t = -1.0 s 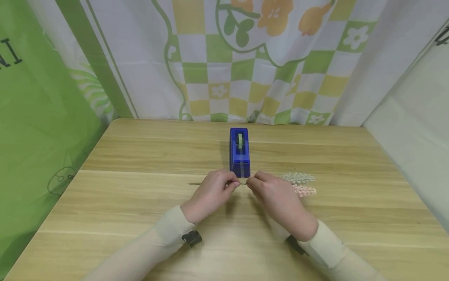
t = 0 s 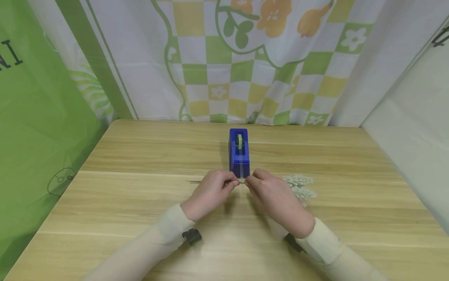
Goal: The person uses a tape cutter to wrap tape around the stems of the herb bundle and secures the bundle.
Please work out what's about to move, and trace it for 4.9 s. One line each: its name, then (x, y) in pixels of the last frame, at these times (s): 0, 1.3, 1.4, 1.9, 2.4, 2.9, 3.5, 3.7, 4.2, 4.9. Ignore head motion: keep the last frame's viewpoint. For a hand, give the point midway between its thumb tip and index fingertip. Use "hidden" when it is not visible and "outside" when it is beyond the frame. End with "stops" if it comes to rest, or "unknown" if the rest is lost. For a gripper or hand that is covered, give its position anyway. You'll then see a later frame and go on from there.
green and pink herb bundle: (295, 185) (292, 177) (292, 177) (293, 180) (294, 179) (294, 179) (293, 178) (293, 177) (291, 172) (293, 173)
left hand: (241, 183) (242, 180) (241, 180) (242, 179) (243, 177) stops
right hand: (251, 185) (249, 181) (249, 180) (250, 181) (249, 179) (249, 179) (249, 177) stops

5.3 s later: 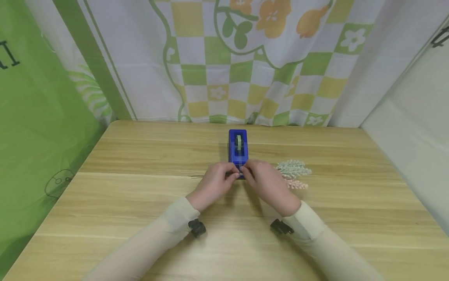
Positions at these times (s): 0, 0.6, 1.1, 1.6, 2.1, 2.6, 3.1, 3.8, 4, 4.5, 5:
left hand: (242, 175) (243, 175) (239, 164) (241, 161) stops

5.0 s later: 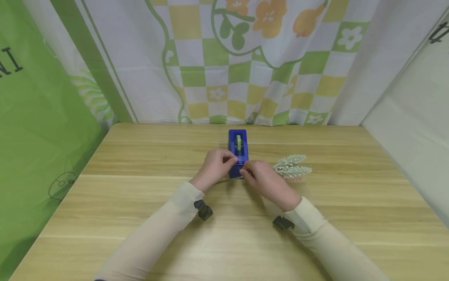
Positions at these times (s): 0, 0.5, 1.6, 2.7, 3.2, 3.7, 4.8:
green and pink herb bundle: (290, 169) (291, 171) (295, 172) (294, 173) (292, 173) (291, 170) (295, 176)
left hand: (240, 160) (238, 167) (244, 174) stops

